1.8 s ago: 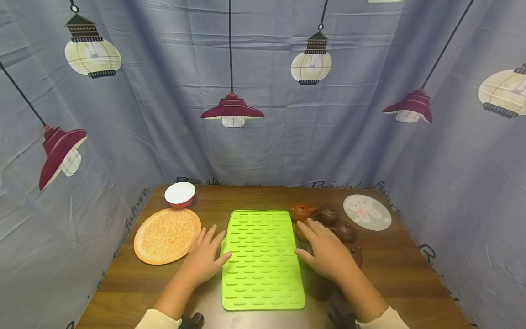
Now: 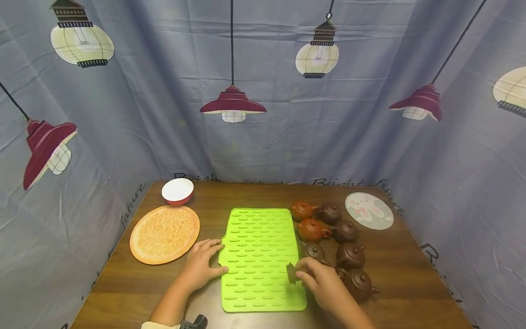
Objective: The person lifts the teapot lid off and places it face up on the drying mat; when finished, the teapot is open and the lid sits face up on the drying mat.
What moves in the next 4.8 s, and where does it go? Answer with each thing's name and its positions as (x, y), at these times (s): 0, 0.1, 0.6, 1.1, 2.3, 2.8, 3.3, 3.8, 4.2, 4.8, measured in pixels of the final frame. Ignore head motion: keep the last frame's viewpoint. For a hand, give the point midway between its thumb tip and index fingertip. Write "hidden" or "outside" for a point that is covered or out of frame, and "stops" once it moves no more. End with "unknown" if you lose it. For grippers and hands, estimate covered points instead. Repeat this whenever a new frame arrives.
dark brown teapot lid: (292, 273) (284, 274) (258, 277) (241, 284) stops
dark brown teapot lid: (361, 280) (361, 280) (361, 280) (361, 280) (361, 280) (362, 278) (363, 276) (362, 279) (361, 280) (348, 271)
right hand: (300, 273) (293, 275) (267, 275) (249, 283) (262, 280) (320, 264) (358, 270) (365, 279) (366, 280) (360, 274)

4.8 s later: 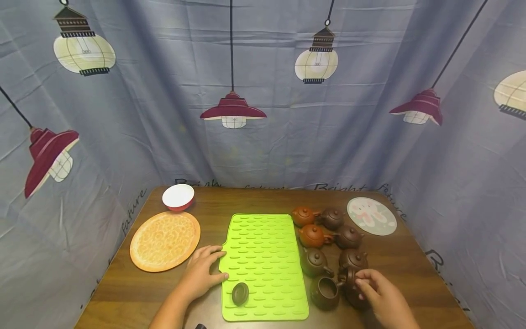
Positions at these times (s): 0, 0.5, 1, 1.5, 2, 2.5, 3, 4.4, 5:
dark brown teapot lid: (351, 278) (330, 271) (302, 269) (279, 278) (272, 291) (275, 295) stops
right hand: (363, 281) (336, 274) (307, 272) (285, 280) (283, 293) (285, 300) (289, 297) (319, 258) (323, 256)

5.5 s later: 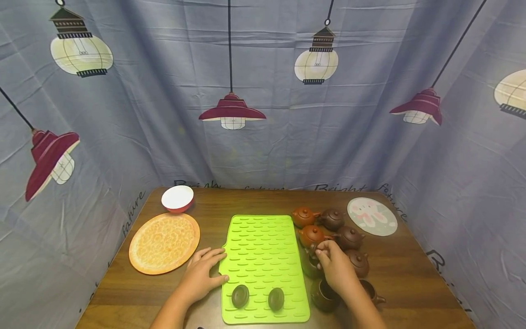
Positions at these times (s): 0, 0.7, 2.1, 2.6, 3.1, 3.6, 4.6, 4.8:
small dark brown teapot lid: (313, 253) (289, 255) (243, 270) stops
right hand: (323, 252) (294, 255) (250, 271) (251, 272) (255, 270) (279, 259) (357, 255) (360, 256)

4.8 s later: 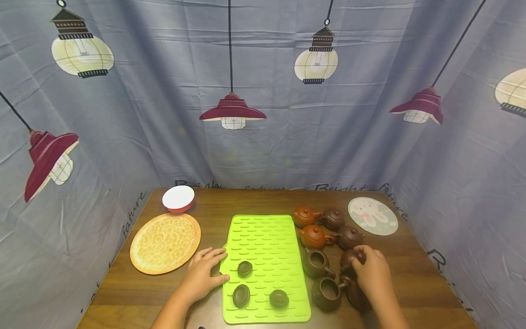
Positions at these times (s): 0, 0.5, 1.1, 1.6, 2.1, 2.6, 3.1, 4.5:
small brown teapot lid: (357, 257) (357, 258) (356, 255) (347, 251) (329, 246) (305, 246) (286, 250) (275, 266)
right hand: (360, 256) (366, 258) (368, 255) (357, 250) (335, 247) (310, 247) (292, 251) (286, 265)

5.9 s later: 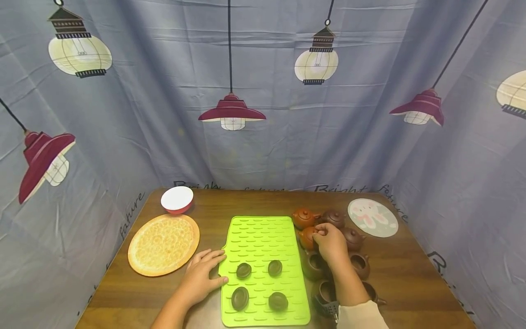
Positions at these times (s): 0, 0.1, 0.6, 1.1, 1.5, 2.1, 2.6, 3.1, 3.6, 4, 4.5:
orange clay teapot lid: (312, 233) (312, 233) (312, 232) (306, 227) (294, 228) (277, 228) (254, 234) (243, 245) stops
right hand: (320, 233) (321, 233) (321, 231) (314, 229) (299, 230) (280, 229) (260, 237) (250, 248) (251, 251) (253, 251) (267, 238)

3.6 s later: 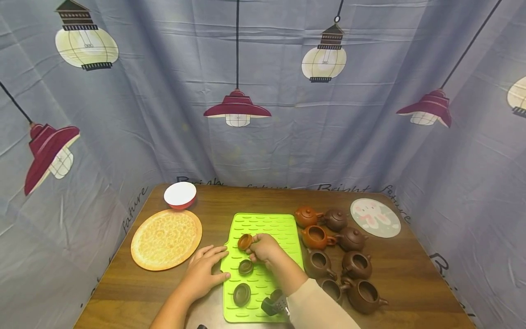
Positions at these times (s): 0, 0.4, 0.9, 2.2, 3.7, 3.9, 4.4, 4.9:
brown teapot lid: (355, 236) (355, 236) (355, 236) (353, 232) (326, 226) (321, 226) (302, 223) (280, 232)
right hand: (254, 248) (255, 248) (270, 236) (359, 229) (331, 228) (326, 228) (306, 225) (287, 236)

